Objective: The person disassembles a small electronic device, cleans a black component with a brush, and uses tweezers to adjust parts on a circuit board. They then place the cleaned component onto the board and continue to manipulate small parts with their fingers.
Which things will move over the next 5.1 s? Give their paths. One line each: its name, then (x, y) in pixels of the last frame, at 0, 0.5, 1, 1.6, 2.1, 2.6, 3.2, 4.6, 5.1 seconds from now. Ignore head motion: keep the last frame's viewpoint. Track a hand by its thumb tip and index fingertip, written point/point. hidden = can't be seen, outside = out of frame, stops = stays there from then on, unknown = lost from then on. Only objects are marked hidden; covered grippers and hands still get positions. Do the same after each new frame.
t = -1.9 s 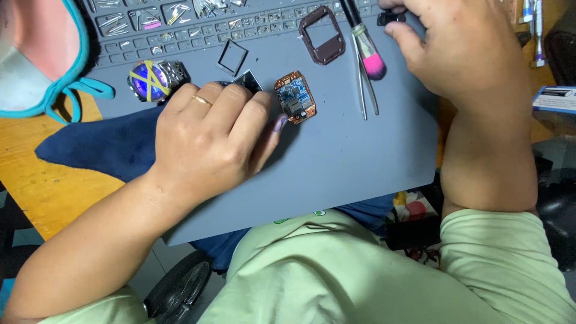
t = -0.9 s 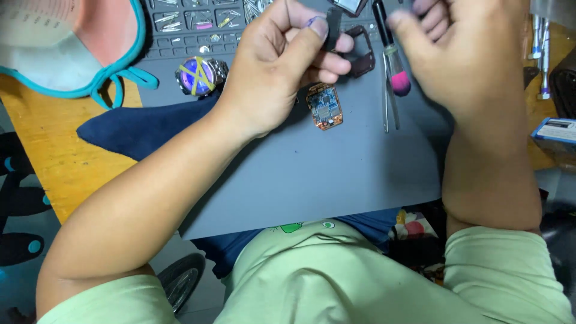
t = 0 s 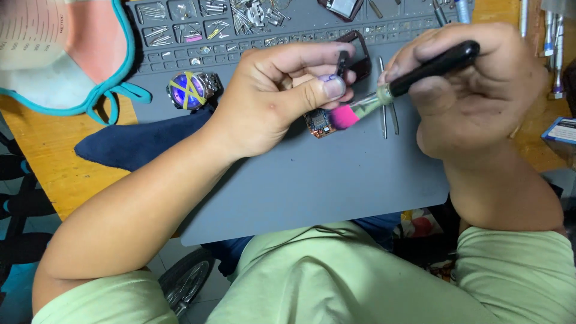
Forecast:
small black plastic component: (342, 65) (345, 71) (321, 61) (337, 97) (340, 88) (319, 106) (318, 105) (321, 105) (315, 109)
pink-bristled brush with black handle: (403, 85) (448, 47) (401, 34) (401, 51) stops
left hand: (338, 91)/(346, 50) (331, 87)/(342, 57) (318, 71)/(311, 61) (331, 99)/(323, 111) (326, 151)/(296, 106) (321, 136)/(299, 101) (319, 139)/(294, 114) (325, 136)/(298, 113) (337, 150)/(311, 121)
right hand: (434, 75)/(441, 45) (469, 56)/(490, 27) (352, 80)/(386, 24) (340, 99)/(345, 92) (348, 90)/(351, 81) (331, 114)/(335, 114) (324, 106)/(334, 110) (325, 105)/(334, 108) (329, 102)/(333, 106)

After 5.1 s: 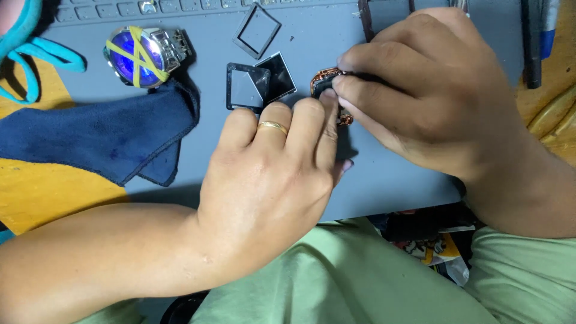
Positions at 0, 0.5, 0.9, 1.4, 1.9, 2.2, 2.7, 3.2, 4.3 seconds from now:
small black plastic component: (326, 87) (335, 79) (341, 76) (338, 79) (334, 81) (332, 80) (333, 81) (338, 82) (340, 82)
left hand: (351, 150)/(318, 108) (352, 129)/(330, 79) (338, 106)/(332, 84) (325, 116)/(331, 85) (324, 117)/(330, 83) (324, 117)/(329, 86) (323, 119)/(330, 84) (328, 116)/(332, 86) (311, 39)/(294, 44)
right hand: (346, 77)/(352, 85) (345, 78)/(353, 72) (362, 71)/(344, 60) (354, 76)/(313, 53) (343, 77)/(310, 62) (344, 76)/(310, 57) (347, 75)/(311, 64) (356, 78)/(317, 55) (355, 74)/(354, 66)

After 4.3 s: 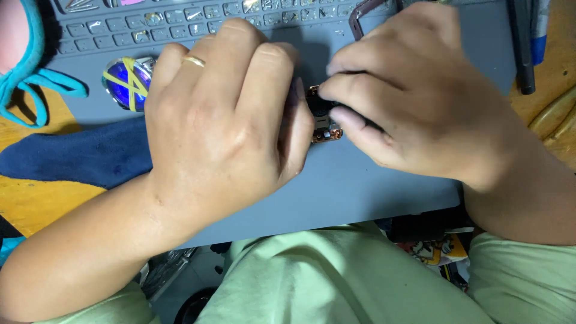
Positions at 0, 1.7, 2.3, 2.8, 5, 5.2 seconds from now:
small black plastic component: (322, 104) (336, 104) (335, 99) (333, 102) (322, 100) (324, 101)
left hand: (288, 71)/(273, 76) (333, 142)/(330, 122) (333, 150)/(340, 114) (330, 155)/(341, 116) (320, 155)/(331, 117) (324, 157)/(335, 116)
right hand: (338, 95)/(334, 89) (442, 23)/(458, 3) (451, 17)/(442, 7) (450, 20)/(465, 15) (478, 2)/(489, 21) (381, 23)/(373, 31)

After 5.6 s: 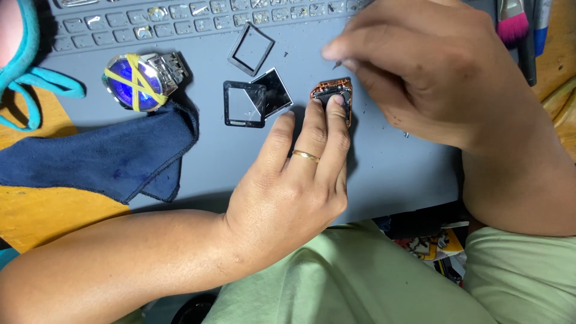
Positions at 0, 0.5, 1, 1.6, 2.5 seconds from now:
right hand: (356, 47)/(336, 50) (351, 53)/(335, 49) (352, 53)/(341, 54) (350, 53)/(342, 59) (361, 57)/(349, 67)

